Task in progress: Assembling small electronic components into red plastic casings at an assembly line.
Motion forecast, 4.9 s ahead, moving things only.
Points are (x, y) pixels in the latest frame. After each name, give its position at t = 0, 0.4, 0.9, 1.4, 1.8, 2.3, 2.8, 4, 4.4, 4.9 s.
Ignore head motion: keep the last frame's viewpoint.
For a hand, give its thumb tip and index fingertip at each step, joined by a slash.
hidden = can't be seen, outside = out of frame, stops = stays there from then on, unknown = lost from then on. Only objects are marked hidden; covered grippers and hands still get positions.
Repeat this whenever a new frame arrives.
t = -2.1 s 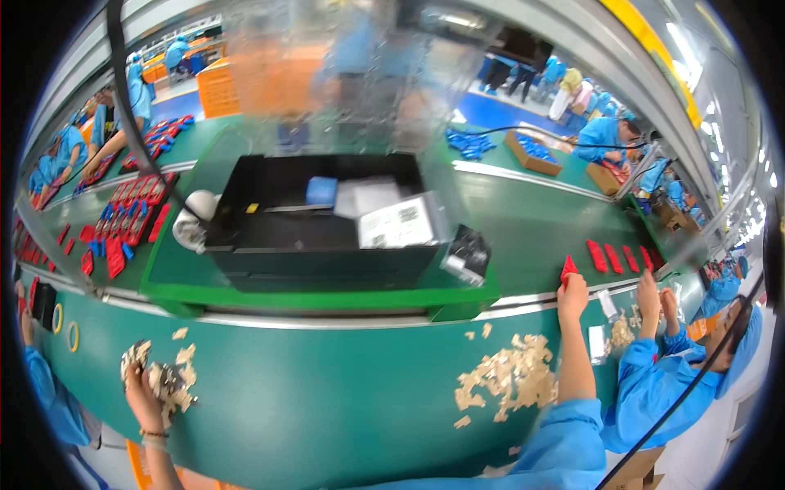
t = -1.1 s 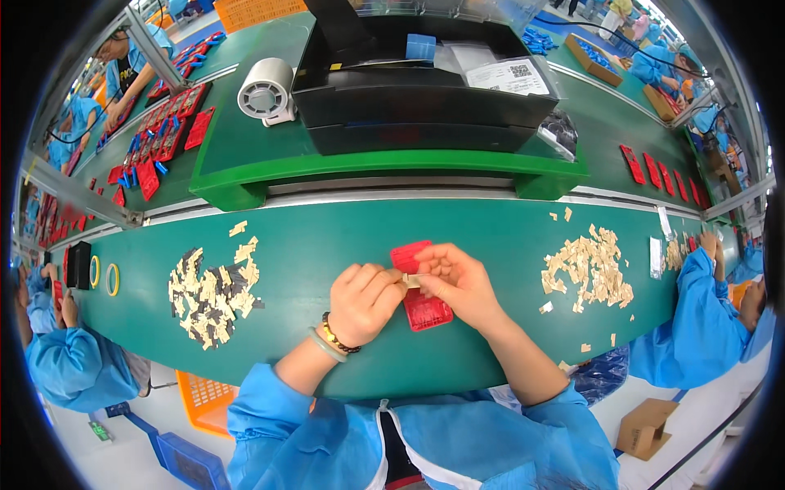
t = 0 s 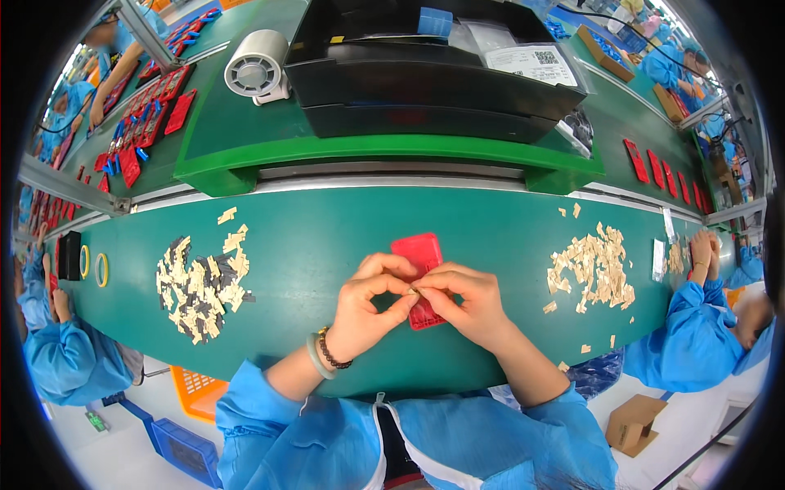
small black adhesive component: (415, 288) (430, 300) (421, 280) (419, 245) (418, 238) (419, 239) (419, 240) (422, 239) (416, 239) (424, 238)
left hand: (413, 299)/(411, 294) (412, 314)/(423, 301) (404, 284)/(408, 273) (371, 254)/(373, 226) (416, 292)/(410, 262) (417, 290)/(411, 263) (417, 286)/(412, 257) (425, 294)/(421, 267) (422, 291)/(421, 266) (424, 286)/(424, 259)
right hand: (422, 292)/(418, 282) (489, 250)/(492, 244) (444, 313)/(448, 298) (429, 247)/(432, 241) (423, 233)/(426, 239) (426, 236)/(430, 241) (428, 236)/(427, 241) (428, 237)/(433, 239) (423, 238)/(428, 238) (442, 253)/(441, 238)

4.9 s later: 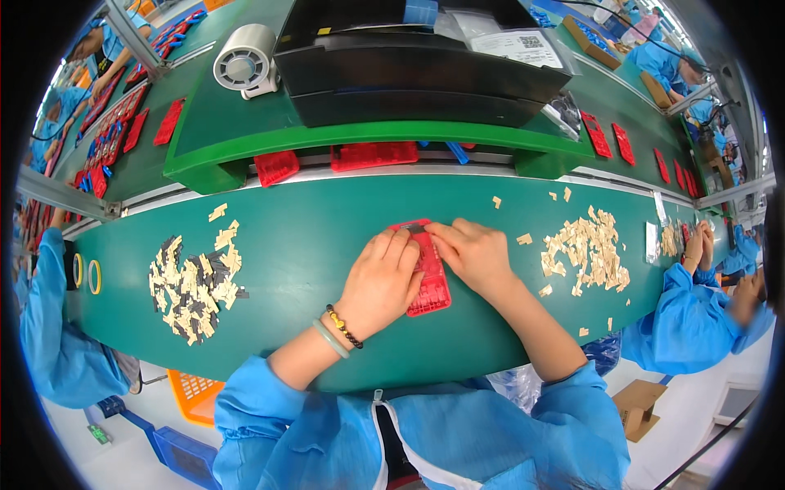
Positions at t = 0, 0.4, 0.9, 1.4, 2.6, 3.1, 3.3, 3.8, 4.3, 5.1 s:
red plastic casing: (422, 268) (420, 271) (615, 217) hidden hidden hidden hidden hidden hidden hidden
red plastic casing: (623, 143) (623, 143) (623, 143) (627, 150) (423, 278) (423, 278) (423, 278) (423, 278) (425, 277) (429, 278)
small black adhesive component: hidden hidden hidden hidden (407, 262) (420, 288) (421, 287) (412, 255) (427, 237) (423, 238)
left hand: (417, 276)/(416, 248) (420, 249)/(420, 224) (235, 284)/(204, 248) (210, 250)/(209, 246) (402, 270)/(406, 264) (408, 290)/(413, 281) (413, 294)/(415, 285) (394, 264)/(409, 238) (427, 288)/(422, 259) (424, 282)/(422, 256)
right hand: (434, 242)/(432, 228) (427, 319)/(426, 299) (587, 245)/(599, 249) (625, 173)/(628, 156) (416, 262)/(414, 254) (448, 262)/(452, 249) (421, 303)/(434, 285) (435, 267)/(431, 245) (431, 232)/(434, 234) (429, 249)/(430, 240)

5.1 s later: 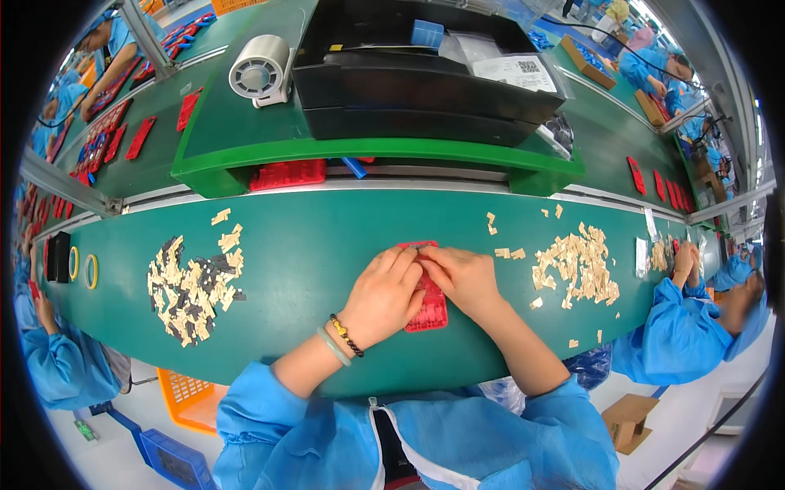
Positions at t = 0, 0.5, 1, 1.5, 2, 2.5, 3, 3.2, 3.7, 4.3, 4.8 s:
red plastic casing: (424, 287) (432, 282) (437, 259) hidden hidden hidden hidden hidden hidden hidden hidden
red plastic casing: (637, 175) (637, 175) (637, 175) (637, 175) (637, 175) (637, 175) (637, 175) (637, 175) (616, 168) (522, 242) (374, 273)
red plastic casing: hidden hidden hidden hidden hidden (267, 182) (120, 149) (114, 146) stops
small black adhesive component: (420, 249) (430, 235) (440, 221) hidden hidden hidden hidden hidden hidden hidden hidden
small black adhesive component: hidden hidden hidden hidden hidden hidden hidden hidden hidden (231, 225) (366, 263)
left hand: (419, 292)/(418, 266) (433, 277)/(429, 240) (416, 254)/(391, 214) (319, 177)/(309, 147) (328, 162)/(311, 144) (311, 200)/(313, 187) (141, 189)/(135, 165) (148, 204)/(138, 180) (205, 284)/(193, 268) (228, 225)/(221, 219) (355, 260)/(355, 258)
right hand: (425, 259)/(426, 250) (428, 323)/(436, 295) (438, 298)/(444, 289) (415, 205)/(432, 170) (414, 259)/(426, 221) (415, 268)/(425, 229) (416, 283)/(423, 247) (527, 256)/(528, 241) (613, 185)/(612, 177) (520, 295)/(522, 289) (367, 285)/(368, 265)

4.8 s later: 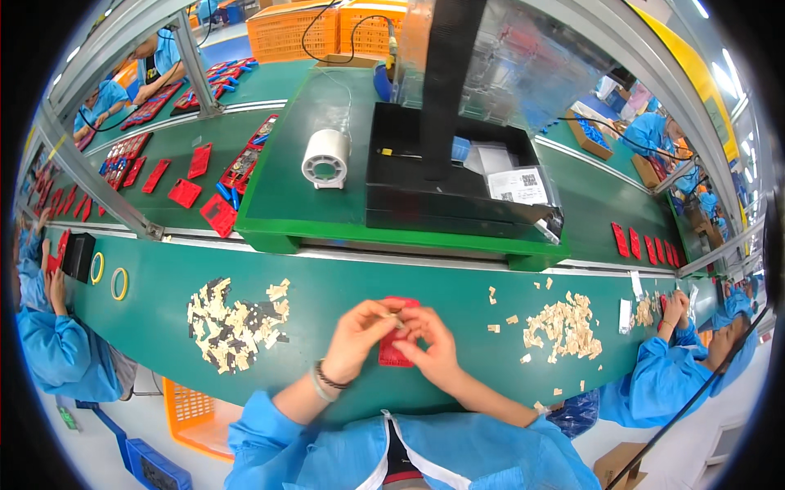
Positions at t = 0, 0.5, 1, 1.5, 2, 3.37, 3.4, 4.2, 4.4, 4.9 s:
red plastic casing: (397, 333) (397, 333) (397, 333) (397, 333) (397, 333) (414, 336) stops
small black adhesive component: (399, 322) (415, 321) (418, 332) (420, 343) (421, 317) (409, 309) (410, 308) (413, 308) (412, 308) hidden
left hand: (390, 319)/(391, 318) (413, 328)/(415, 329) (426, 371)/(427, 362) (415, 352)/(417, 342) (402, 330)/(419, 307) (417, 356)/(412, 323) (417, 356)/(412, 322) (415, 353)/(413, 322) (418, 350)/(415, 321) (417, 323)/(419, 302)
right hand: (397, 338)/(400, 324) (421, 322)/(424, 313) (471, 321)/(476, 313) (415, 356)/(430, 341) (430, 340)/(432, 321) (415, 305)/(417, 308) (414, 305)/(417, 308) (414, 309)/(418, 303) (419, 319)/(420, 308) (421, 377)/(423, 363)

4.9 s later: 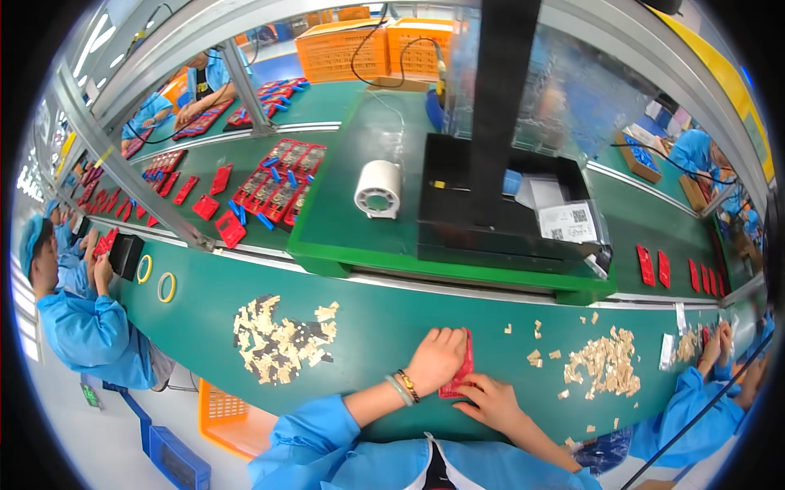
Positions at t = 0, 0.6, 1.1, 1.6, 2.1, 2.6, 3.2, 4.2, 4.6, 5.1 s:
red plastic casing: (457, 365) (452, 298) hidden hidden hidden hidden hidden hidden hidden hidden
red plastic casing: (664, 268) (664, 268) (664, 268) (658, 279) (501, 349) (457, 359) stops
small black adhesive component: hidden hidden hidden (240, 314) (386, 307) (449, 341) (450, 350) (449, 358) (456, 363) (460, 347)
left hand: (459, 352)/(463, 331) (295, 352)/(262, 327) (267, 336)/(258, 326) (243, 328)/(244, 323) (374, 308)/(375, 294) (440, 346)/(445, 343) (445, 356)/(448, 351) (443, 364)/(443, 360) (450, 366)/(450, 362) (447, 355)/(456, 343)
right hand: (457, 404)/(461, 391) (450, 322)/(453, 310) (620, 305)/(617, 296) (646, 291)/(651, 285) (487, 389)/(486, 383) (451, 346)/(455, 337) (452, 357)/(453, 347) (449, 372)/(458, 359) (454, 372)/(463, 364) (457, 361)/(461, 348)

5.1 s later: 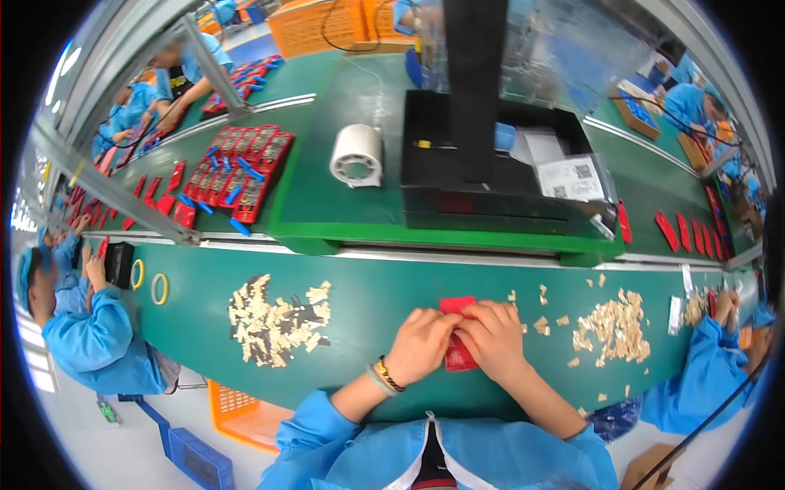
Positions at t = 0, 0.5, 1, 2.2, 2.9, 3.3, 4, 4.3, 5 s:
red plastic casing: (684, 233) (684, 233) (684, 233) (684, 233) (684, 233) (684, 233) (684, 233) (684, 233) (665, 232)
small black adhesive component: (461, 318) (460, 300) (453, 304) hidden hidden hidden hidden hidden hidden
left hand: (448, 328)/(456, 316) (460, 339)/(460, 318) (459, 341)/(458, 320) (464, 329)/(466, 303) (470, 320)/(470, 300) (469, 331)/(470, 313) (380, 275)/(377, 247) (335, 323)/(306, 290) (278, 320)/(278, 317)
right hand: (458, 334)/(462, 320) (467, 297)/(469, 299) (460, 298)/(463, 299) (476, 317)/(478, 310) (469, 369)/(472, 358) (468, 374)/(472, 363) (632, 266)/(638, 248) (639, 256)/(646, 246) (664, 255)/(664, 239)

